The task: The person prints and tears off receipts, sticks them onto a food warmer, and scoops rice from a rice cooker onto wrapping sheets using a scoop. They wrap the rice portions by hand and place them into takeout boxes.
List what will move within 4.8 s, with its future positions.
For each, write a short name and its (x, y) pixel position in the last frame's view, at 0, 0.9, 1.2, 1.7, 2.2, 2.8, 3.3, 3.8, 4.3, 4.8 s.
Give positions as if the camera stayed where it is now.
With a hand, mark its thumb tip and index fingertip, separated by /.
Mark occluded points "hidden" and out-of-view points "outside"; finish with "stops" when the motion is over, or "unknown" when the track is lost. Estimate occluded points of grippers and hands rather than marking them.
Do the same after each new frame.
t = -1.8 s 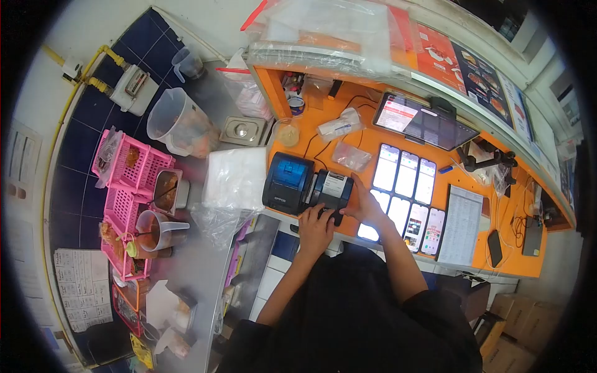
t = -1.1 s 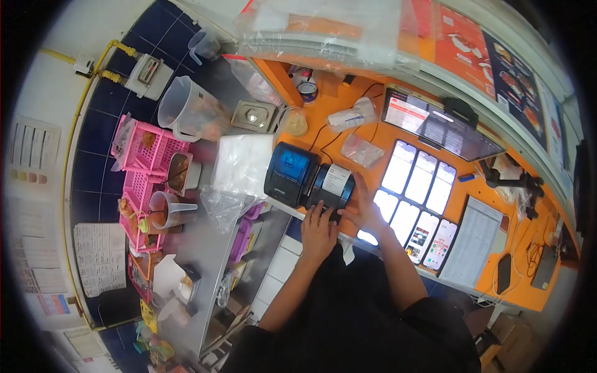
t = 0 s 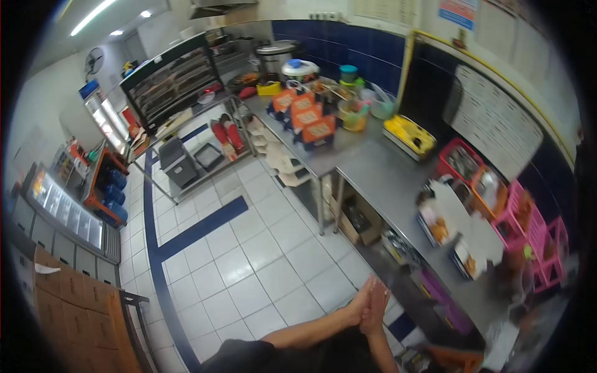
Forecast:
red cloth: (247, 92) (247, 92) (247, 92) (250, 87) (220, 82) stops
left hand: (369, 276)/(388, 286) (201, 156)/(200, 163) (233, 112)/(233, 107) (246, 90)/(249, 86) (222, 82)/(219, 82) (226, 90)/(227, 88) stops
right hand: (360, 308)/(374, 286) (217, 132)/(218, 136) (228, 104)/(230, 106) (233, 82)/(237, 83) (229, 65)/(231, 65) (255, 59)/(258, 62) (259, 61)/(264, 62) (258, 58)/(263, 56) (259, 60)/(263, 62) (260, 58)/(264, 57)

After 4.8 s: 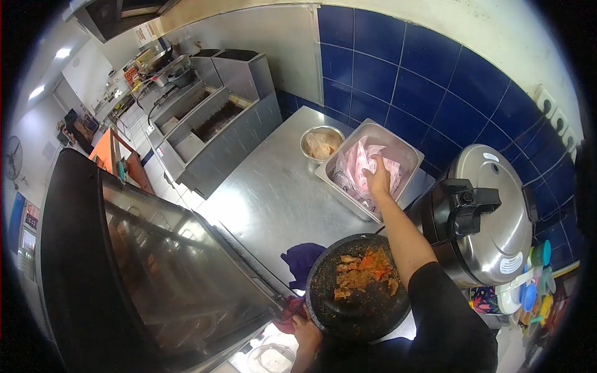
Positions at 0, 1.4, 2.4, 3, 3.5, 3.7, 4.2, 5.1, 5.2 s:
red cloth: (290, 314) (300, 319) outside hidden hidden hidden hidden hidden hidden
pink patterned wrapping sheet: (370, 168) (407, 205) (472, 361) hidden hidden hidden hidden hidden hidden
left hand: (318, 325)/(308, 310) (313, 322)/(307, 308) outside unknown
right hand: (362, 172)/(372, 162) (396, 249)/(419, 206) outside/(459, 372) outside outside unknown

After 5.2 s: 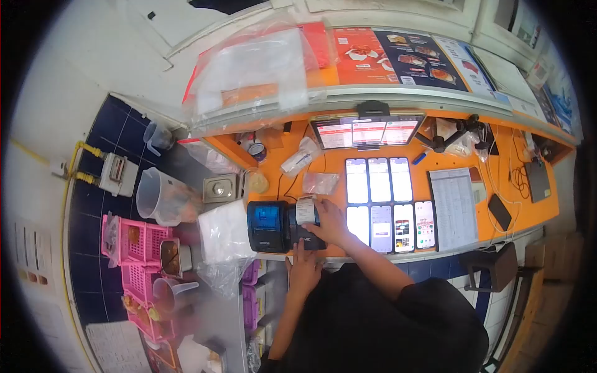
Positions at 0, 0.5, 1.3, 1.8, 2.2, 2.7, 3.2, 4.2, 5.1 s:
long printed paper receipt: (306, 210) (294, 218) (297, 193) (293, 195) (356, 299) (396, 213) (405, 266) hidden hidden
left hand: (321, 263)/(315, 251) (319, 255)/(309, 234) (315, 256)/(307, 234) (317, 254)/(307, 234) (318, 254)/(308, 234) (321, 253)/(310, 234) (321, 251)/(309, 233) (320, 253)/(309, 235) (318, 256)/(309, 236)
right hand: (305, 227)/(317, 200) (303, 222)/(305, 206) (291, 176)/(294, 152) (288, 180)/(288, 156) (381, 278)/(368, 264) (387, 190)/(387, 178) (391, 245)/(380, 235) (371, 179)/(372, 146) (380, 194)/(386, 164)

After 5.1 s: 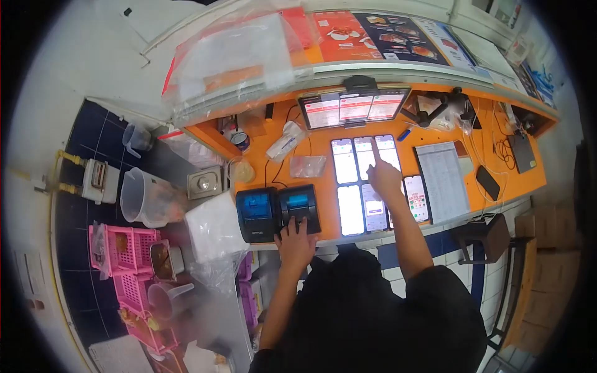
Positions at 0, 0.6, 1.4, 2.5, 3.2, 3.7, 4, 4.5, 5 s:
long printed paper receipt: hidden (387, 249) (317, 231) (335, 223) (332, 232) (330, 235) stops
left hand: (314, 240)/(303, 220) (314, 238)/(303, 218) (319, 252)/(304, 228) (327, 272)/(327, 266) (333, 284)/(318, 250) (334, 288)/(322, 252) (334, 287)/(326, 254) (331, 285)/(323, 252) (332, 284)/(321, 250)
right hand: (371, 170)/(375, 140) (379, 227)/(375, 210) (315, 206)/(314, 191) (349, 174)/(350, 161) (343, 178)/(343, 164) (339, 180)/(340, 167) (340, 179)/(340, 166) stops

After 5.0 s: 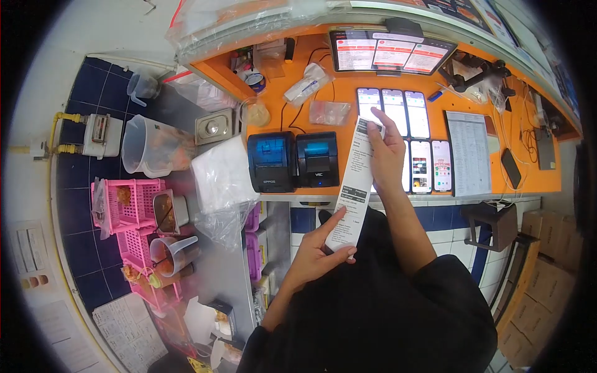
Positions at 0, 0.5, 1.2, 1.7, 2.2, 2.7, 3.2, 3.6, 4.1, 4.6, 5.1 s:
long printed paper receipt: (354, 187) (359, 189) (363, 194) (363, 194) (347, 240) hidden hidden hidden hidden hidden hidden
left hand: (353, 250)/(344, 208) (357, 252)/(351, 209) (360, 254)/(355, 214) (360, 256)/(356, 216) (340, 231)/(336, 242) (328, 197)/(310, 170) (330, 200)/(308, 171) stops
right hand: (370, 125)/(368, 111) (373, 125)/(372, 111) (378, 131)/(376, 121) (379, 133)/(377, 122) (345, 188)/(348, 174) (327, 165)/(325, 132) (327, 166)/(328, 127) (328, 166)/(328, 132) (317, 154)/(321, 137) (316, 146)/(320, 135) (313, 129)/(311, 118)

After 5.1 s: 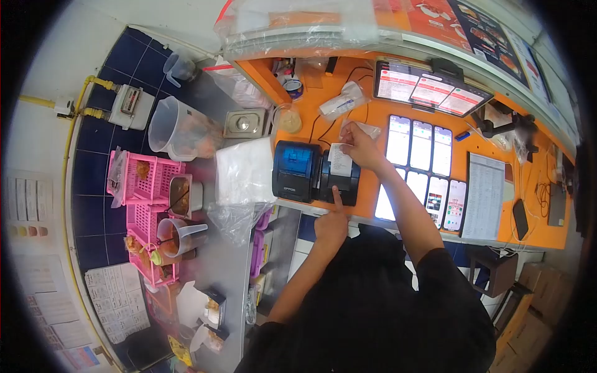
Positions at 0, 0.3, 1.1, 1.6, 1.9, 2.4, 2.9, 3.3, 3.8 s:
printed paper receipt: (340, 159) (343, 161) (343, 161) (350, 162) (339, 151) (338, 157) (357, 233) (333, 306) outside
left hand: (348, 219)/(331, 188) (347, 219)/(330, 188) (354, 218)/(329, 189) (350, 217)/(327, 188) (350, 215)/(328, 188) (346, 214)/(328, 188) (349, 214)/(328, 189) (322, 278)/(326, 269) outside
right hand: (341, 148)/(342, 137) (340, 150)/(338, 144) (344, 155)/(344, 146) (354, 152)/(357, 142) (335, 139)/(326, 121) (329, 141)/(319, 131) (369, 251)/(363, 247) (336, 317)/(332, 309) outside

